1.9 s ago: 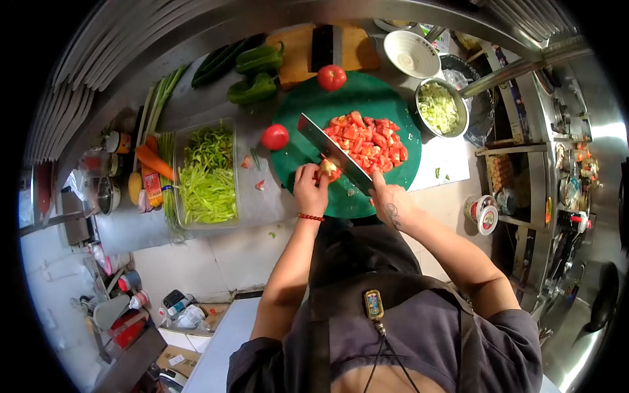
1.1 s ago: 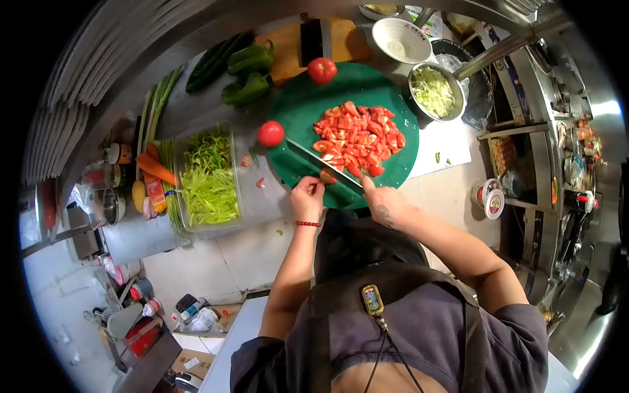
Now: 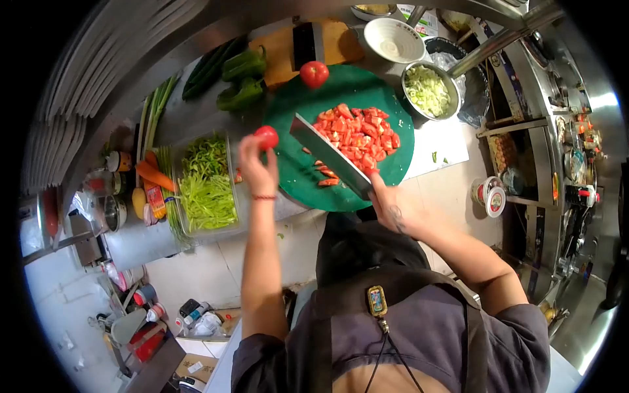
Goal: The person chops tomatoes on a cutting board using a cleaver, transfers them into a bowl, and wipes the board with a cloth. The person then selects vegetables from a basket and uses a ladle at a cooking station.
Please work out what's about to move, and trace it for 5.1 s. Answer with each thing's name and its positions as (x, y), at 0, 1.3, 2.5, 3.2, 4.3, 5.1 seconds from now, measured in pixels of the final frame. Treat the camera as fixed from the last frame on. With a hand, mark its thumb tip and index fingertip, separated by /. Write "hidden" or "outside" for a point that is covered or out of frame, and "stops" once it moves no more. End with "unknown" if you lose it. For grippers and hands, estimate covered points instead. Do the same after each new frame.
steel cleaver with wooden handle: (334, 159) (352, 150) (309, 158) (326, 156) (339, 184) (321, 154)
red tomato: (265, 138) (314, 149) (320, 155) (326, 166) (262, 144) (320, 170)
left hand: (271, 147)/(265, 139) (313, 151)/(303, 146) (307, 172)/(307, 167) (324, 182)/(324, 178) (260, 141)/(255, 134) (311, 168)/(306, 165)
right hand: (374, 197)/(375, 179) (392, 182)/(393, 169) (368, 182)/(360, 167) (364, 184)/(367, 174) (374, 210)/(375, 198) (366, 188)/(362, 172)

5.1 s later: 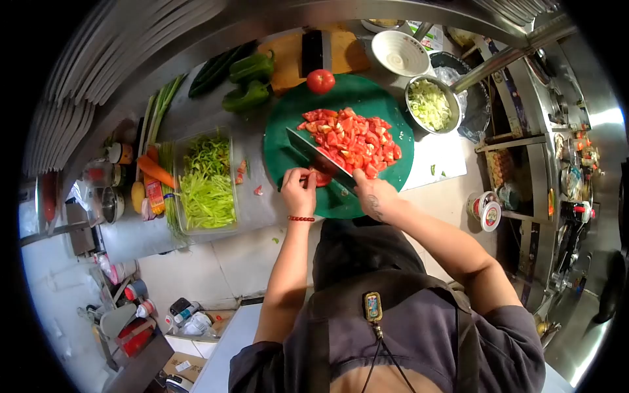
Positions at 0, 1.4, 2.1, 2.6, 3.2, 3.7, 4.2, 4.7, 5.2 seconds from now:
steel cleaver with wooden handle: (323, 161) (339, 157) (324, 158) (319, 171) (330, 149) (424, 191) (370, 195) (384, 182) (436, 91)
pile of chopped tomato: (354, 140) (354, 140) (354, 140) (354, 140) (354, 140) (354, 140) (358, 141) (366, 136) (413, 61)
left hand: (313, 174)/(308, 171) (304, 166)/(306, 155) (316, 191)/(312, 185) (315, 194)/(313, 192) (313, 160)/(311, 158) (330, 172)/(305, 154) (378, 192)/(346, 158) (394, 178)/(364, 144) (432, 82)/(414, 49)
right hand: (366, 196)/(362, 180) (371, 194)/(375, 183) (358, 188)/(359, 174) (355, 207)/(354, 197) (358, 190)/(359, 178) (421, 222)/(426, 212) (359, 213)/(363, 200) (371, 206)/(372, 192) (429, 103)/(428, 99)

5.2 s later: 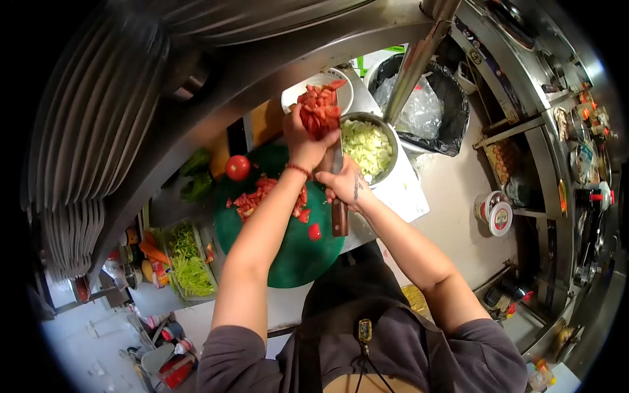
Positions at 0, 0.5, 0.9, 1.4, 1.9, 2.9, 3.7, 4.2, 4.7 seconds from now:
steel cleaver with wooden handle: (331, 152) (354, 226) (326, 247) (279, 245) (296, 214) (317, 206) (272, 241) (269, 228) (325, 139)
pile of chopped tomato: (319, 108) (320, 93) stops
left hand: (338, 132)/(302, 103) (247, 144)/(247, 136) (238, 208)/(229, 193) (256, 241)/(245, 217) (283, 210)/(260, 176) (272, 206)/(270, 189) (249, 248)/(241, 232) (251, 222)/(246, 207) (331, 100)/(323, 83)
right hand: (320, 175)/(323, 167) (371, 267)/(371, 252) (318, 282)/(324, 276) (269, 276)/(276, 271) (279, 250)/(287, 241) (318, 246)/(324, 241) (279, 276)/(287, 268) (259, 265)/(268, 262) (323, 171)/(326, 170)

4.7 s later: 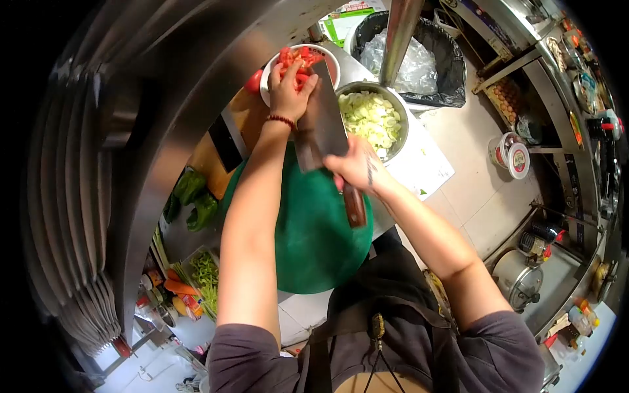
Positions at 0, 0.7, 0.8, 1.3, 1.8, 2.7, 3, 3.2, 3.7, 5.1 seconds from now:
steel cleaver with wooden handle: (322, 123) (363, 212) (363, 214) (367, 214) (363, 219) (304, 212) stops
tomato core scraps: (235, 275) (235, 275) (235, 275) (235, 275) (235, 275) (282, 289) (299, 293) (310, 296) (420, 246) hidden
left hand: (316, 78)/(301, 61) (309, 122)/(296, 110) (309, 123)/(299, 113) (305, 121)/(295, 109) (291, 119)/(283, 115) (250, 274)/(233, 265) (277, 291)/(266, 282) (305, 303)/(301, 294) (425, 312)/(426, 286) (233, 360)/(224, 362)
right hand: (331, 161)/(334, 159) (385, 262)/(382, 247) (385, 263)/(382, 247) (392, 260)/(391, 247) (389, 262)/(384, 244) (308, 286)/(305, 275) (302, 285)/(301, 285) (307, 286)/(299, 289) (459, 205)/(446, 194) (249, 299)/(254, 295)

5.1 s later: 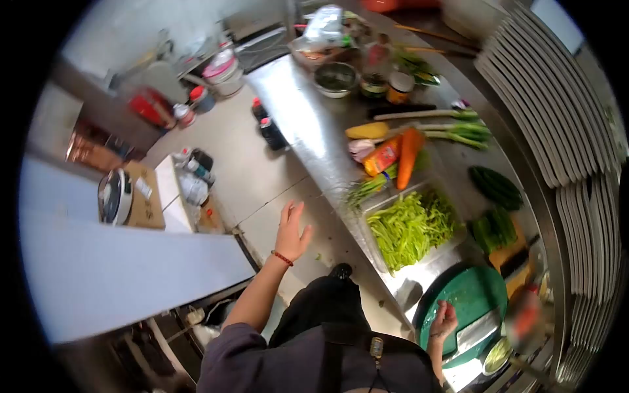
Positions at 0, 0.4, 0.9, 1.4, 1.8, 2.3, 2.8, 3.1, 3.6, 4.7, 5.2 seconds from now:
white cloth: hidden (223, 58) (223, 58) (223, 58) (223, 58) (223, 58) (216, 48) (213, 47) (214, 66) (300, 109) (427, 248)
left hand: (309, 225)/(301, 203) (228, 265)/(212, 249) (177, 160)/(169, 147) (179, 93)/(176, 85) (186, 83)/(183, 80) (223, 57)/(222, 58) (212, 45)/(211, 44) (211, 45)/(209, 45) (215, 63)/(219, 61) (315, 88)/(318, 108) (435, 238)/(437, 249)
right hand: (443, 304)/(441, 304) (350, 242)/(358, 221) (235, 169)/(237, 145) (213, 93)/(213, 80) (226, 55)/(229, 48) (208, 63)/(215, 62) (213, 60)/(218, 59) (209, 73)/(214, 72) (206, 67)/(211, 71) (217, 184)/(225, 190) (292, 335)/(299, 340)

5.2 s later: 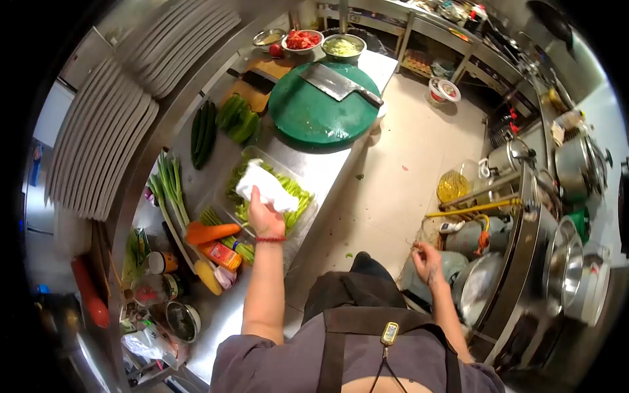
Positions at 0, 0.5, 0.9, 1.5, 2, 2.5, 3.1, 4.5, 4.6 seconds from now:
steel cleaver with wooden handle: (333, 84) (333, 84) (330, 83) (397, 65) (426, 76) (428, 67) (399, 13) (417, 54) (412, 55)
white cloth: (265, 187) (284, 103) (325, 118) (339, 89) (344, 68) (378, 71) (415, 16) (323, 112) (308, 121)
left hand: (252, 186)/(261, 178) (299, 110)/(291, 98) (346, 125)/(336, 111) (348, 91)/(328, 91) (358, 74)/(343, 65) (388, 71)/(370, 66) (422, 26)/(419, 15) (329, 116)/(318, 114) (315, 124)/(304, 119)
right hand: (414, 253)/(416, 244) (395, 129)/(391, 123) (362, 95)/(355, 78) (422, 74)/(417, 72) (448, 91)/(445, 90) (452, 80)/(448, 78) (425, 22)/(422, 21) (439, 56)/(440, 56) (436, 56)/(436, 56)

